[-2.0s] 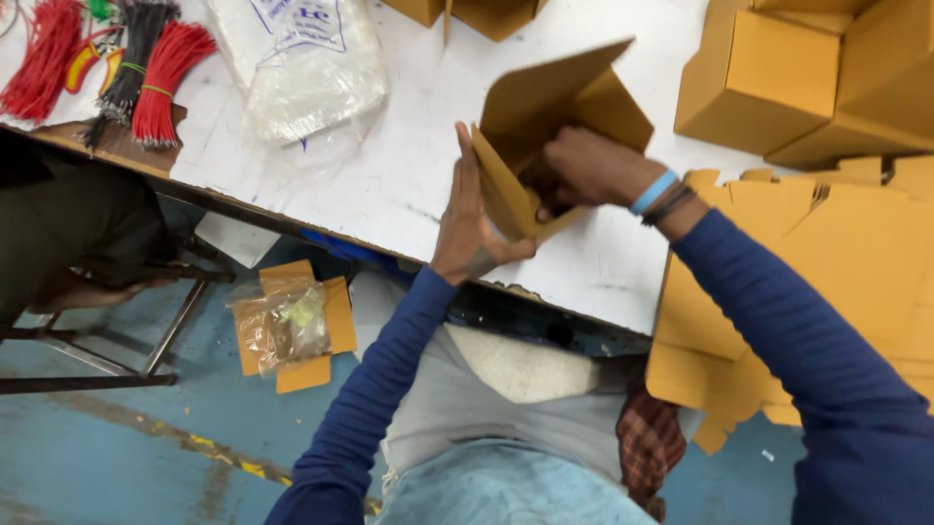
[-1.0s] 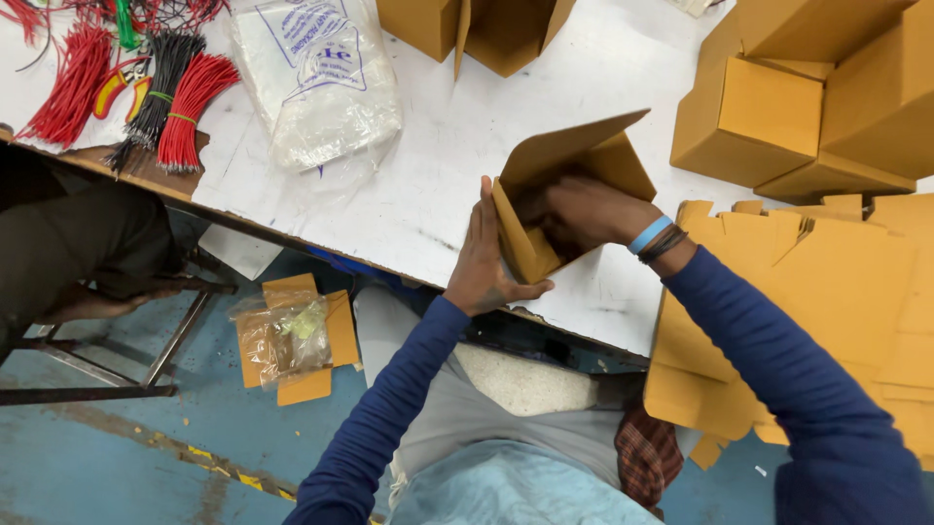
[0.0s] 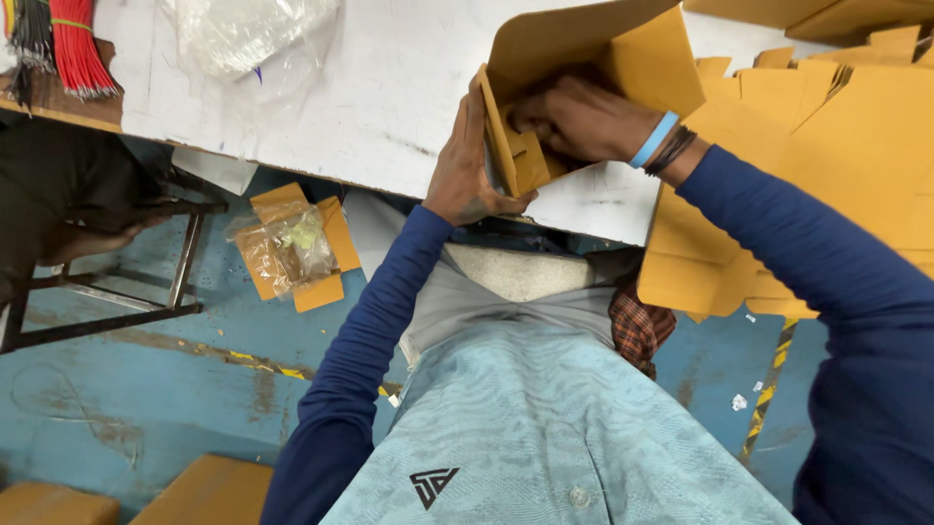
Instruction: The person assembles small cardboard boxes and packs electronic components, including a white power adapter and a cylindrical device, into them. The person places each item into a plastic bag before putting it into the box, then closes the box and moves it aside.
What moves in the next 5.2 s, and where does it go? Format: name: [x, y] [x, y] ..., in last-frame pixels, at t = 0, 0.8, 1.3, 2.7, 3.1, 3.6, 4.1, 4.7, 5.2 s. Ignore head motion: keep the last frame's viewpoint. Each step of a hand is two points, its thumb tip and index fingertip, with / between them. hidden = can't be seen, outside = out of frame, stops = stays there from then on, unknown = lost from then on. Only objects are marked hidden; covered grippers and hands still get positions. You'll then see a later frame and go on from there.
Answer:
small brown cardboard box: [584, 90] [511, 42] [436, 7] outside stops
cylindrical spotlight with white rim: hidden hidden outside [591, 47] stops
white power adapter: hidden hidden outside [617, 151] stops
clear plastic bag: hidden hidden hidden hidden outside [432, 120] [431, 218] [642, 103] [518, 201]
left hand: [535, 193]/[472, 69] [499, 170]/[422, 66] [464, 166]/[382, 88] outside [331, 16]/[311, 17] [408, 146]/[398, 128] [377, 173]/[396, 209] [500, 188]/[526, 183] [497, 167]/[480, 199]
right hand: [541, 130]/[517, 123] [547, 105]/[507, 94] outside [559, 200]/[560, 174] [561, 224]/[563, 202] [428, 192]/[431, 168] [449, 210]/[445, 140] [617, 133]/[621, 125] [539, 201]/[576, 177]

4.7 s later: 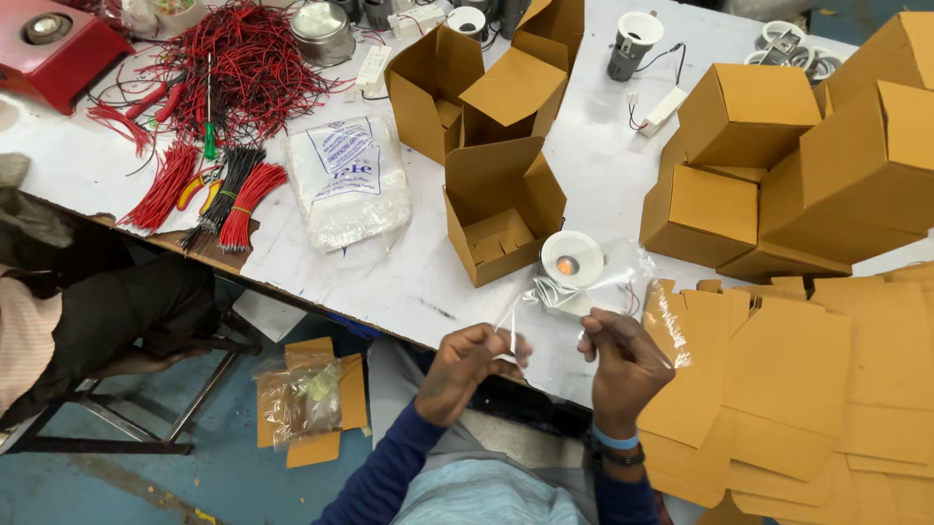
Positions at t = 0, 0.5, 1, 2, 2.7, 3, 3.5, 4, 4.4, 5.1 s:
small brown cardboard box: [501, 211] [501, 211] [501, 211] [501, 211] [501, 211] [501, 211] [501, 211] [498, 210] [520, 224] [524, 228]
cylindrical spotlight with white rim: [571, 262] [571, 262] [571, 262] [571, 262] [572, 294] [572, 292] [580, 295] [500, 206] [488, 252] [524, 257]
white power adapter: [581, 303] [581, 303] [581, 303] [581, 303] [581, 303] [581, 303] [581, 303] [581, 303] [581, 303] [611, 274]
clear plastic bag: [606, 299] [516, 360] [538, 373] [582, 270] [579, 283] [575, 276] [578, 283] [485, 205] [485, 249] [524, 256]
left hand: [499, 345]/[521, 347] [500, 332]/[484, 357] [513, 337]/[505, 366] [563, 268]/[555, 269] [537, 273]/[543, 277] [534, 288]/[529, 270] [502, 289]/[506, 277] [460, 203]/[449, 161] [475, 207]/[458, 167] [531, 283]/[510, 259]
right hand: [591, 318]/[594, 313] [529, 360]/[559, 345] [536, 389]/[548, 353] [616, 252]/[616, 253] [585, 303]/[587, 290] [585, 306]/[595, 286] [567, 308]/[599, 261] [504, 226]/[500, 167] [505, 258]/[482, 224] [606, 298]/[638, 268]

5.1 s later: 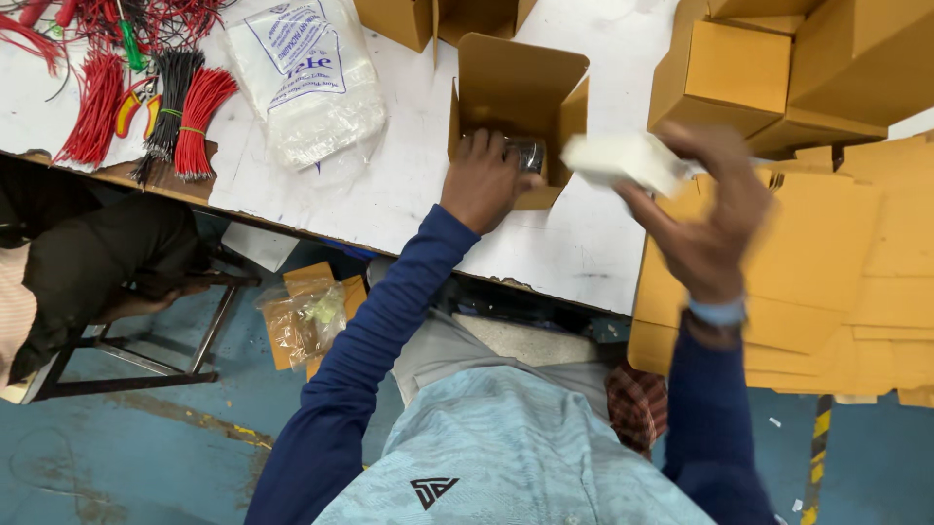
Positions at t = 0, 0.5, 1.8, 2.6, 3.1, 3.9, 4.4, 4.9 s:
small brown cardboard box: [518, 120] [523, 109] [512, 144] [519, 137] [514, 145] [501, 153] [509, 174] [497, 175]
cylindrical spotlight with white rim: [520, 155] hidden [524, 181] [515, 184] [507, 188] [507, 188] hidden hidden
white power adapter: [625, 160] hidden [518, 139] hidden hidden [515, 150] hidden hidden
clear plastic bag: [520, 153] hidden [517, 180] [510, 184] [504, 188] [504, 188] hidden hidden
left hand: [529, 183]/[504, 159] [508, 206]/[515, 193] [511, 211]/[515, 177] [529, 231]/[525, 226] [479, 137]/[473, 109] [492, 158]/[459, 108] [498, 228]/[489, 199] [506, 246]/[503, 222]
right hand: [615, 191]/[652, 152] [478, 138]/[467, 117] [521, 116]/[522, 103] [476, 158]/[474, 156] [482, 148]/[482, 131] [529, 214]/[544, 166] [557, 191]/[543, 190] [557, 204]/[553, 177]

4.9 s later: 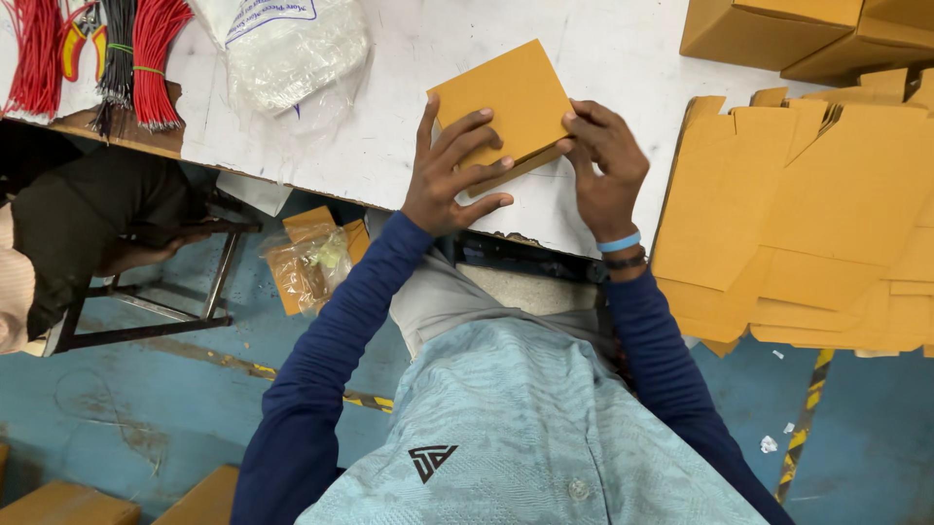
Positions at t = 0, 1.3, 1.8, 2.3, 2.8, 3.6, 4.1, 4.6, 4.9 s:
small brown cardboard box: [501, 117] [527, 165] outside outside outside stops
small brown cardboard box: hidden hidden outside outside outside outside outside [529, 125] [525, 117]
left hand: [511, 196]/[508, 169] [500, 151]/[485, 91] [767, 9]/outside outside outside [430, 317]/[441, 333] [472, 37]/[441, 19] [496, 23]/outside [474, 122]/[386, 41]
right hand: [569, 145]/[566, 114] [596, 109]/[608, 43] [614, 146]/[635, 120] [553, 164]/[569, 144] [552, 167]/[568, 148] [791, 241]/[859, 219] [531, 247]/[539, 214] [576, 132]/[630, 74] [577, 104]/[586, 86]

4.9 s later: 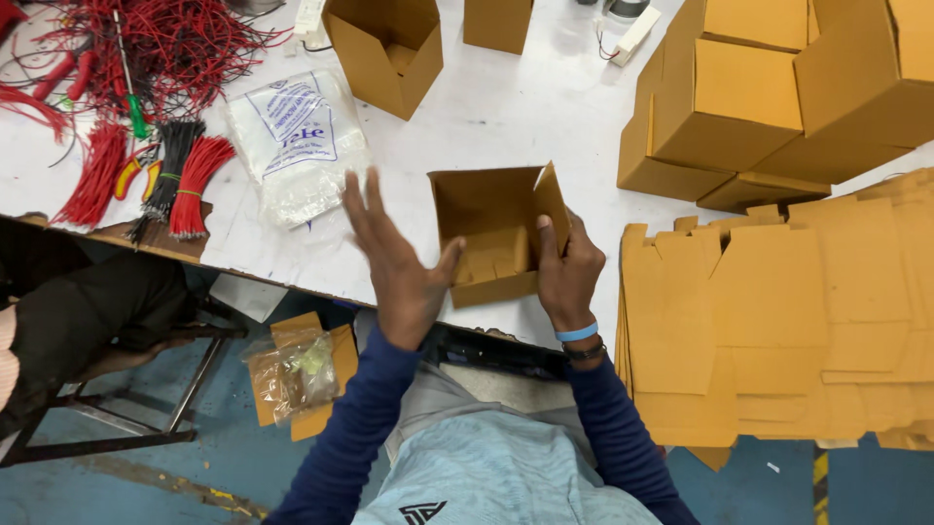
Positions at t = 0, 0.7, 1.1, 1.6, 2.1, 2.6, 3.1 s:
small brown cardboard box: [499, 233] [433, 180] [435, 174] [434, 171] [442, 194] [401, 159] [426, 163]
white power adapter: [635, 35] [635, 35] [589, 75] [536, 239] [532, 293] [529, 278] [529, 278]
cylindrical spotlight with white rim: outside outside outside [569, 59] [565, 94] stops
dark metal ring: [625, 9] [625, 9] [625, 9] [625, 9] [625, 9] [508, 90] hidden
left hand: [457, 236]/[390, 177] [449, 260]/[424, 234] [451, 254]/[423, 230] [446, 248]/[404, 216] [431, 264]/[402, 225] [423, 240]/[352, 194] [436, 242]/[392, 206]
right hand: [541, 224]/[548, 211] [564, 52]/[605, 21] [571, 115]/[571, 85] [547, 305]/[548, 258] [551, 342]/[555, 317] [450, 108]/[455, 91] [565, 83]/[596, 66]

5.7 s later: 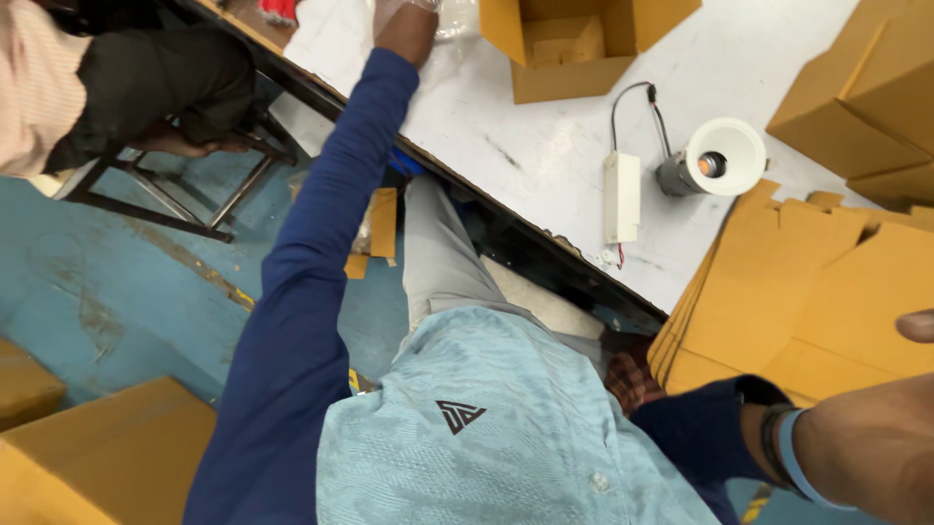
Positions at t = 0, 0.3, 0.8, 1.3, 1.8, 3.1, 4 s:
clear plastic bag: hidden [416, 8] [378, 69] [437, 193] [437, 192] [615, 312] [714, 183]
left hand: outside/[437, 4] outside/[438, 16] [376, 99]/[371, 119] [421, 187]/[430, 193] [418, 175]/[434, 186] [641, 240]/[641, 240] [689, 86]/[676, 114]
right hand: [812, 417]/[830, 404] [668, 235]/[661, 218] [426, 42]/[422, 23] [428, 34]/[427, 28] [458, 137]/[453, 139] [704, 260]/[692, 261] [736, 136]/[729, 150]

